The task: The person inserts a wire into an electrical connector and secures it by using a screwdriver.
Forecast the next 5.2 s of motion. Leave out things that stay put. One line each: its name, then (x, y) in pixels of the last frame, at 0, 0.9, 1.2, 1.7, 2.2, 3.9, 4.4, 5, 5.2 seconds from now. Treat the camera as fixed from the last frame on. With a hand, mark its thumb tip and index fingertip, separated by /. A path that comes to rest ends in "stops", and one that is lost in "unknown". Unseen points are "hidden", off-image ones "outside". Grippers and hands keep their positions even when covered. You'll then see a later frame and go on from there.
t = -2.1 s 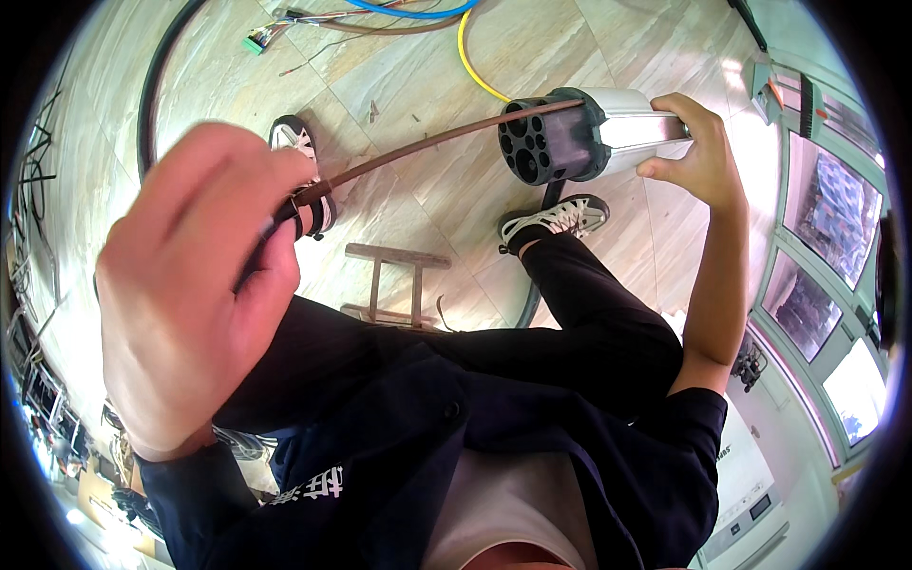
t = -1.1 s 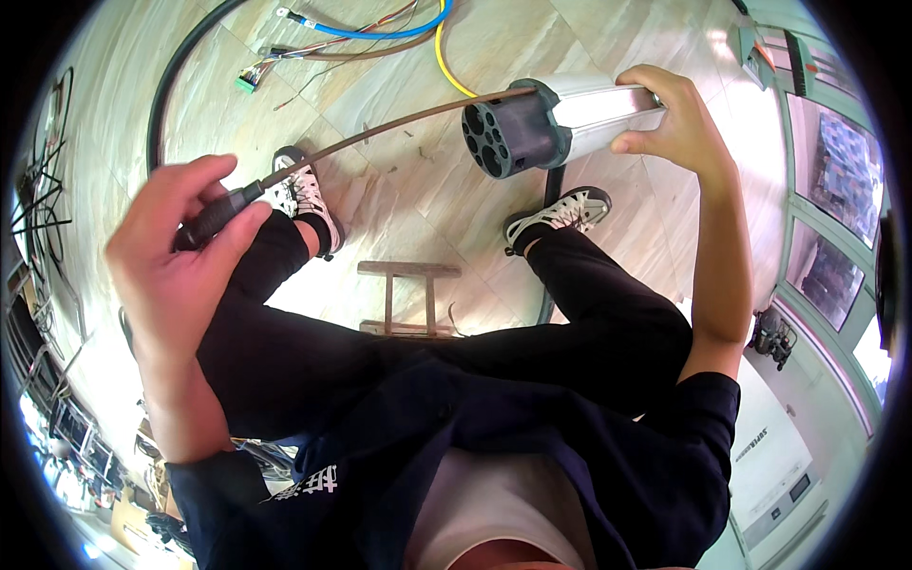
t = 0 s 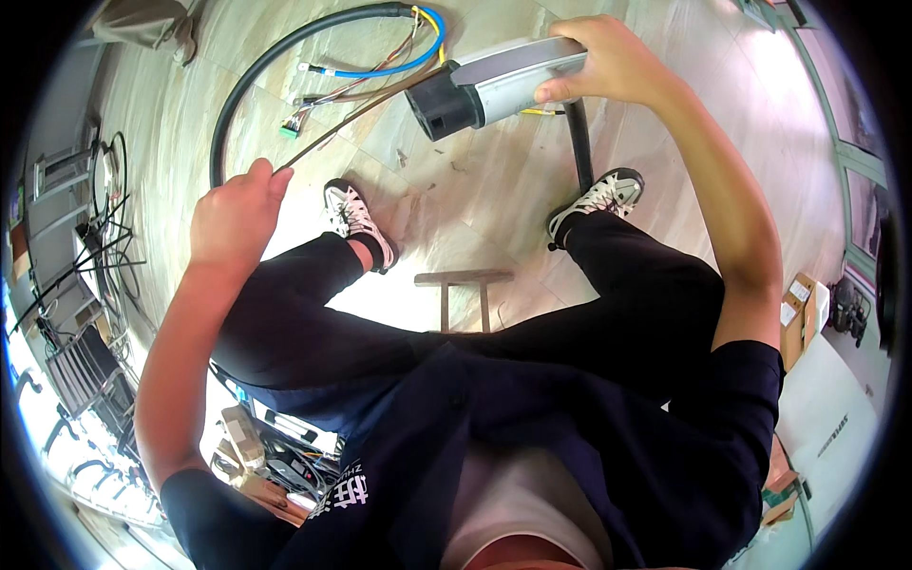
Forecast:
long screwdriver with black handle: (336, 130) (340, 137) (344, 145) (342, 145) (345, 147) (339, 143) (344, 127) (344, 133) (353, 144)
silver and black EV charging connector: (494, 85) (505, 96) (511, 97) (510, 96) (509, 98) (511, 101) (515, 96) stops
left hand: (283, 174)/(257, 188) (250, 210)/(240, 192) (269, 217)/(256, 192) (273, 207)/(262, 198) (263, 208)/(265, 224) (265, 198)/(254, 194) (266, 194)/(258, 171) (266, 198)/(258, 173) (261, 203)/(268, 220)
right hand: (542, 100)/(568, 54) (562, 108)/(592, 64) (567, 110)/(594, 65) (567, 109)/(597, 64) (566, 111)/(600, 65) (571, 119)/(595, 63) (576, 116)/(600, 63) (570, 116)/(588, 63) (566, 116)/(582, 59)

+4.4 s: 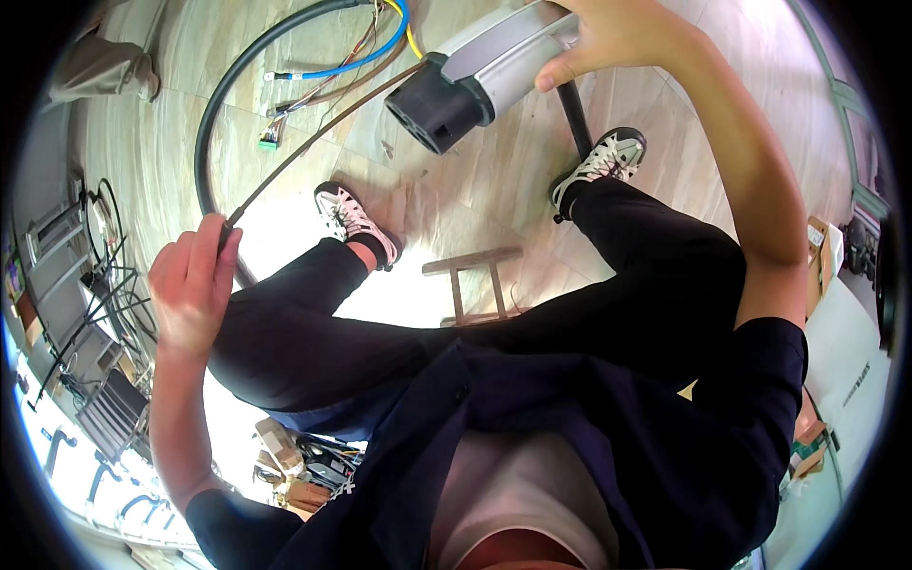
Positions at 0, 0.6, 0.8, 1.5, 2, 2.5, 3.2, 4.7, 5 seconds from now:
long screwdriver with black handle: (302, 148) (304, 154) (318, 162) (315, 171) (307, 163) stops
left hand: (238, 238)/(224, 218) (240, 242)/(225, 218) (236, 247)/(249, 259) (245, 242)/(252, 267) (235, 241)/(242, 245) (247, 255)/(235, 229) (228, 238)/(216, 195) (223, 238)/(220, 191) (220, 236)/(217, 188)
right hand: (554, 86)/(572, 22) (548, 87)/(558, 24) (544, 88)/(551, 21) (537, 89)/(543, 19) (536, 85)/(536, 16) (533, 88)/(535, 15) (532, 89)/(536, 17) stops

